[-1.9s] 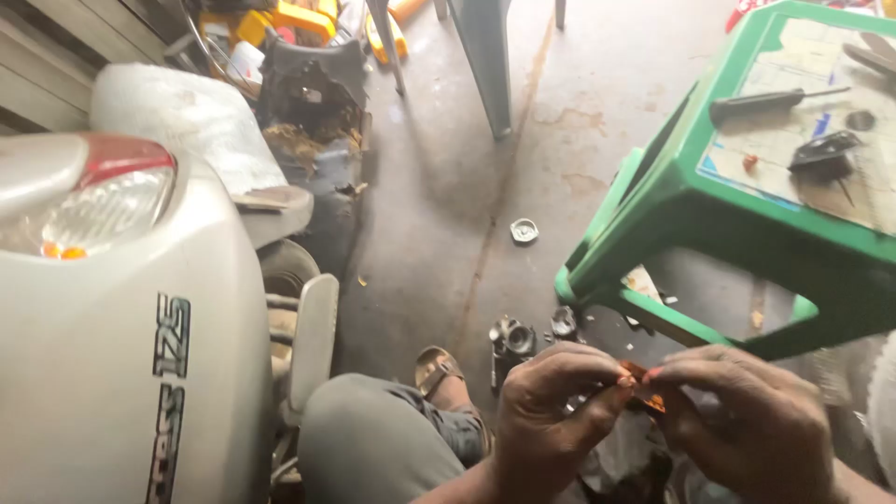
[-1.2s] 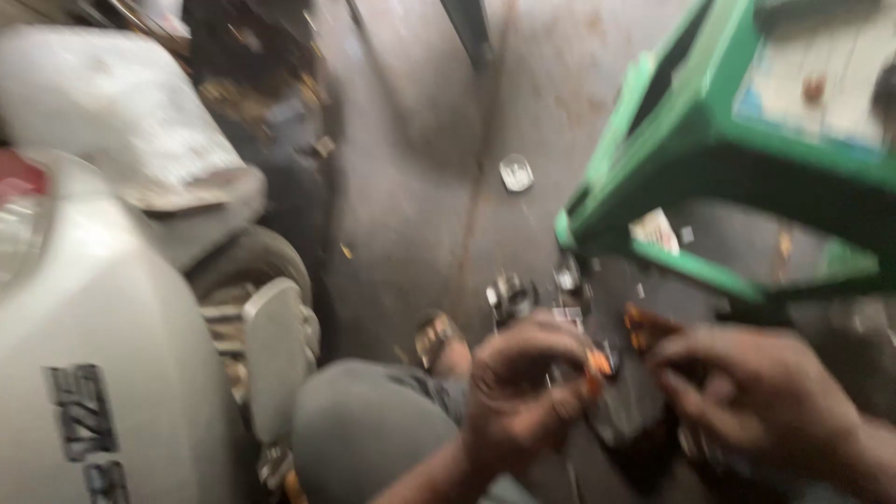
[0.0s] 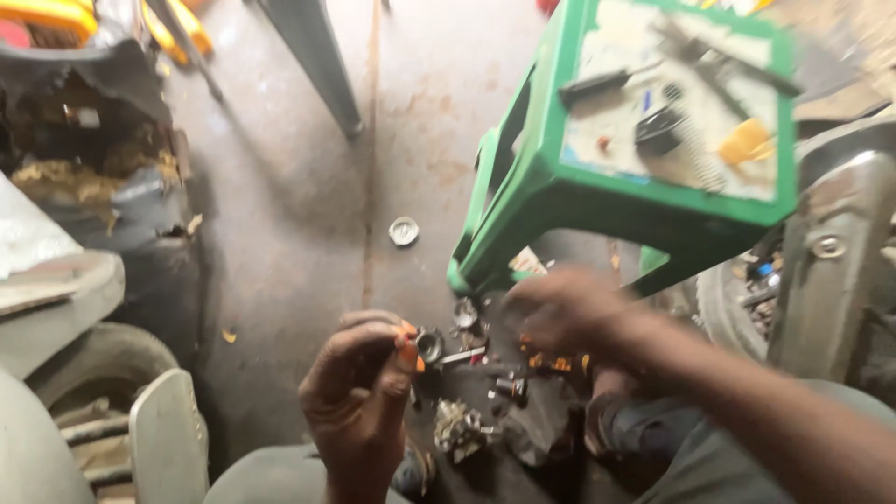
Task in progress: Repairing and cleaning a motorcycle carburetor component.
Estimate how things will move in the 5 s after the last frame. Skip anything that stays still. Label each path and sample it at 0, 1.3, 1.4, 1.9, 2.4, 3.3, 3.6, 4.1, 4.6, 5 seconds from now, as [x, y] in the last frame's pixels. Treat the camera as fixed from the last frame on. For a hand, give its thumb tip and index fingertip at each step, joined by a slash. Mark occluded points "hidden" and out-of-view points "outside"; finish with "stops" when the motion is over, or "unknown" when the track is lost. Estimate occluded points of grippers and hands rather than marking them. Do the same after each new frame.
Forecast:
metal tin snips: [714, 64] [640, 288] [575, 381] [562, 413] [562, 428] [566, 424] [565, 422] [564, 417] [559, 416] [567, 406]
left hand: [410, 348]/[400, 339] [470, 319]/[467, 312] [477, 342]/[472, 331] [500, 357]/[490, 350] [506, 360]/[497, 350] [497, 366]/[493, 353] [494, 369]/[490, 354] [492, 372]/[491, 355] [492, 369]/[487, 353] [485, 364]/[478, 361]
right hand: [529, 326]/[509, 307] [619, 366]/[599, 347] [612, 414]/[586, 400] [598, 447]/[548, 438] [574, 475]/[551, 448] [587, 442]/[564, 437] [591, 445]/[566, 434] [600, 473]/[569, 433] [594, 483]/[557, 435] [596, 449]/[557, 429]

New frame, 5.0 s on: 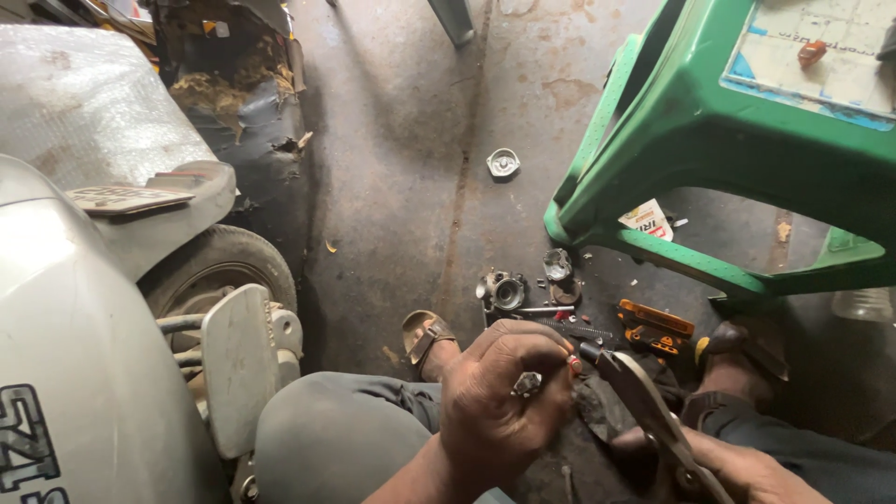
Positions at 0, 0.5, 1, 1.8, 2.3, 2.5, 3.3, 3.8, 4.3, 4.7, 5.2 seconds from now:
metal tin snips: [665, 427] [643, 445] [644, 443] [646, 445] [646, 448] [643, 447] [646, 447] [646, 445] [670, 429] [641, 449] [644, 445]
right hand: [689, 470]/[645, 430] [644, 493]/[624, 461] [643, 487]/[627, 460] [663, 493]/[638, 460] [660, 498]/[637, 460] outside/[627, 463] [665, 483]/[635, 450] [679, 503]/[641, 455] outside/[640, 455] [655, 500]/[626, 465] outside/[630, 468]

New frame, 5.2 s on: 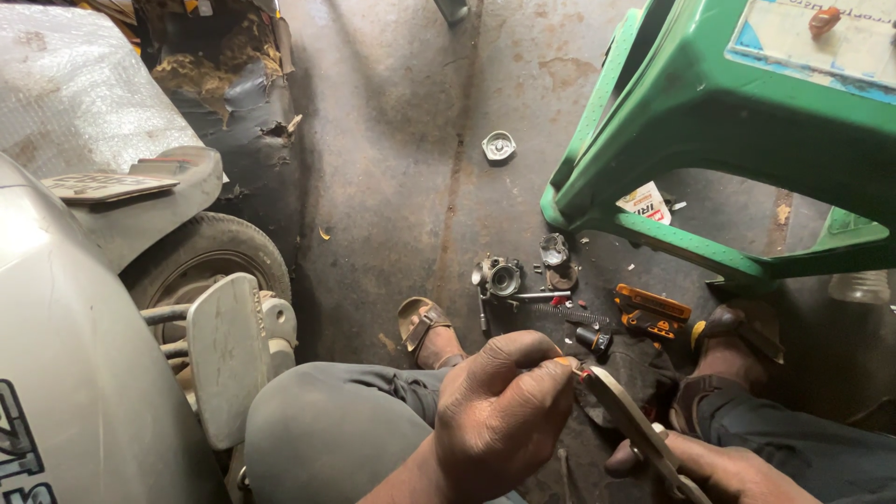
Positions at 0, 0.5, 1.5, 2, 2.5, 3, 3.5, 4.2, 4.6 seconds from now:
metal tin snips: [645, 437] [646, 438] [646, 432] [643, 439] [645, 434] [702, 424] [735, 368] outside outside
carburetor needle with red plastic tip: [581, 371] [579, 372] [578, 374] [581, 374] [579, 376] [585, 371] [626, 409] hidden hidden
left hand: [578, 369]/[568, 362] [583, 370]/[568, 366] [573, 373]/[566, 364] [576, 371]/[571, 362] [576, 374]/[566, 363] [581, 381]/[571, 370] [617, 431]/[605, 435] [581, 355]/[581, 361] [577, 353]/[578, 354]
right hand: outside/[631, 460] [666, 503]/[631, 456] [668, 500]/[625, 438] [667, 501]/[626, 443] [670, 498]/[634, 450] [676, 480]/[653, 442] [688, 411]/[685, 376] outside outside

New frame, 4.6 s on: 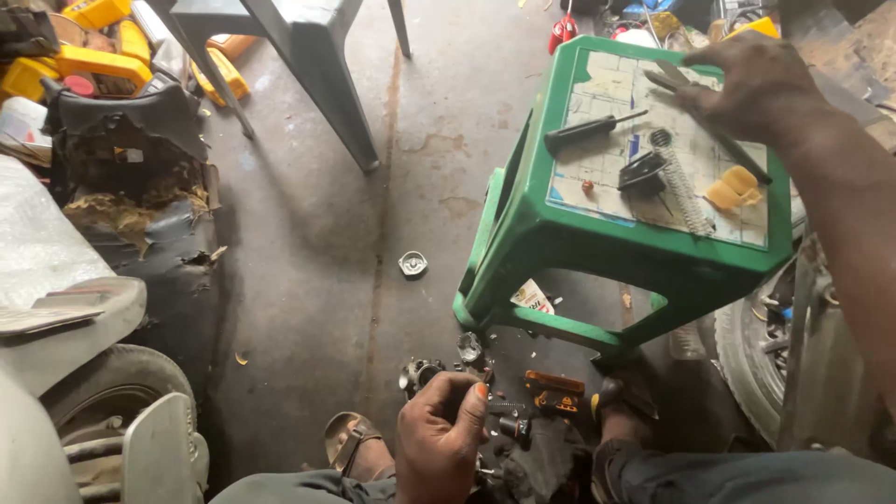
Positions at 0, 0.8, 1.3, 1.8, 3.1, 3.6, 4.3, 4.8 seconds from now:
black screwdriver handle: [580, 133] [521, 404] [416, 402] [489, 431] [514, 461] [545, 459] [632, 407] [678, 410]
metal screwdriver shaft: [631, 116] [590, 280] [566, 372] [631, 403] [578, 438] [596, 419] [582, 325] [568, 374]
carburetor needle with red plastic tip: hidden hidden hidden hidden hidden hidden [494, 388] [516, 422]
left hand: [484, 386]/[486, 390] [484, 389]/[477, 384] [390, 370]/[400, 371] [445, 385]/[463, 396] [480, 400]/[488, 412] [500, 415]/[509, 431] [505, 426]/[508, 409] [508, 444]/[511, 432]
right hand: [669, 113]/[685, 71] [556, 382]/[524, 372] [586, 403]/[574, 384] [654, 404]/[631, 394] [564, 457]/[555, 444] [594, 428]/[576, 423] [622, 382]/[590, 354] [637, 414]/[599, 369]

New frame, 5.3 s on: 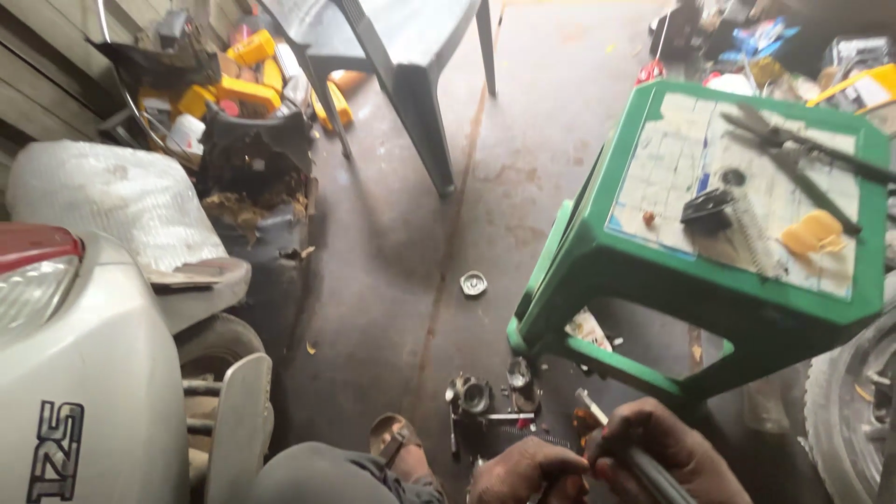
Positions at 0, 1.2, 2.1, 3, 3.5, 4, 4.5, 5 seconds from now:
black screwdriver handle: [655, 476] [792, 452] [690, 428] [684, 424] [671, 437] [671, 427] [682, 440] [681, 422]
metal screwdriver shaft: [594, 409] [701, 466] [615, 496] [611, 490] [600, 490] [602, 483] [605, 495] [613, 481]
carburetor needle with red plastic tip: hidden [578, 489] outside stops
left hand: [577, 469]/[575, 465] [551, 466]/[560, 462] [569, 491]/[572, 494] stops
right hand: [610, 471]/[611, 430] [719, 465]/[691, 428] [640, 494]/[638, 422] [632, 484]/[643, 411] [626, 491]/[631, 420] [625, 484]/[634, 412] outside/[639, 436] [635, 471]/[649, 411]

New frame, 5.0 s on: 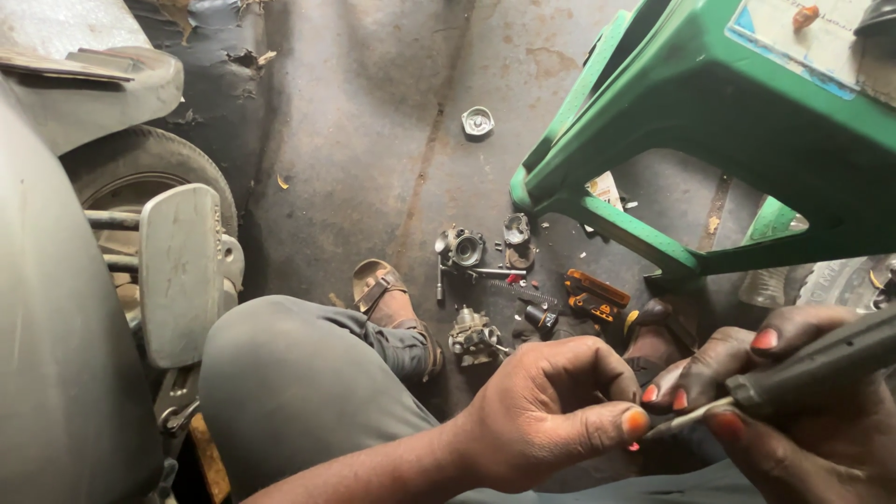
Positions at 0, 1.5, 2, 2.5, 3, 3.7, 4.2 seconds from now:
black screwdriver handle: [818, 364] [803, 403] [797, 418] [799, 383] [828, 397] [815, 422] [801, 439]
metal screwdriver shaft: [689, 417] [681, 428] [674, 438] [677, 422] [696, 431] [685, 438] [673, 447]
right hand: [724, 411]/[762, 341] [704, 429]/[750, 362] [699, 433]/[750, 376] [701, 426]/[740, 364] [726, 435]/[771, 370] [709, 429]/[765, 380] [704, 451]/[742, 400]

